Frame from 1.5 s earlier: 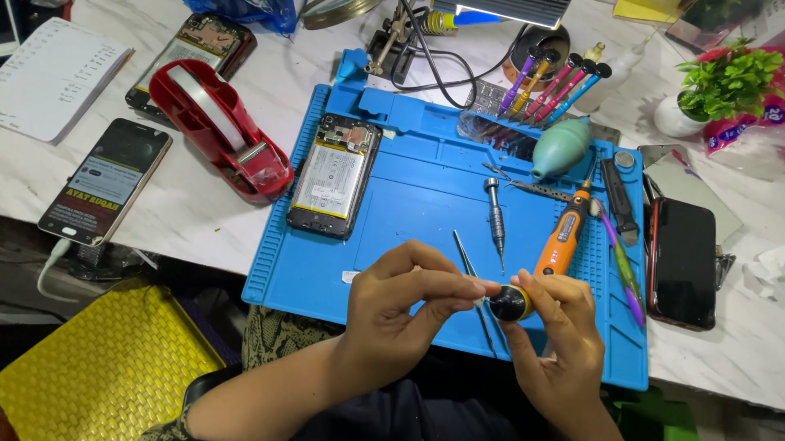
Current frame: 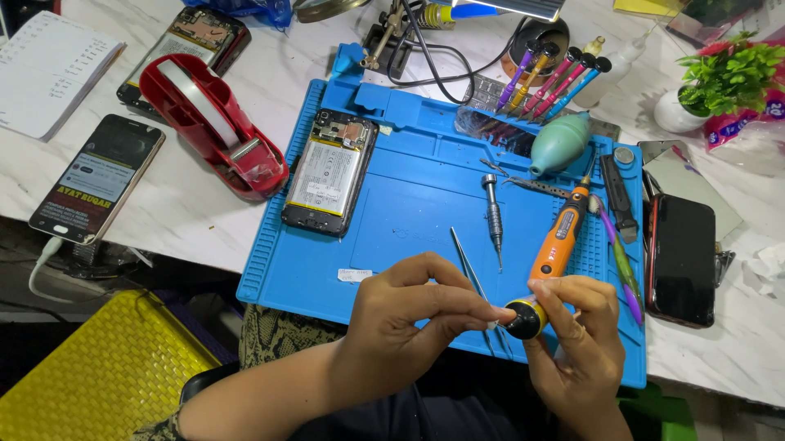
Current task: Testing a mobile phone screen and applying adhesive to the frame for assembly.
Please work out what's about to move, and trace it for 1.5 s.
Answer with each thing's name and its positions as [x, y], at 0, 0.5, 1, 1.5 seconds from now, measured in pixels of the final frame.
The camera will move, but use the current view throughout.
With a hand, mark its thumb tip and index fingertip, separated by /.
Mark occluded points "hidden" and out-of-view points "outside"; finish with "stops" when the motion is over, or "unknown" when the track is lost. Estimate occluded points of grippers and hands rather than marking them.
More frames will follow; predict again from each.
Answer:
yellow glue tube with black nozzle: [527, 317] [527, 317] [539, 309] [529, 298]
left hand: [488, 318]/[501, 309] [488, 317]/[497, 309] [467, 307]/[487, 303] [466, 281]/[470, 272]
right hand: [518, 317]/[537, 286] [523, 316]/[538, 284] [542, 299]/[548, 286] [526, 293]/[535, 280]

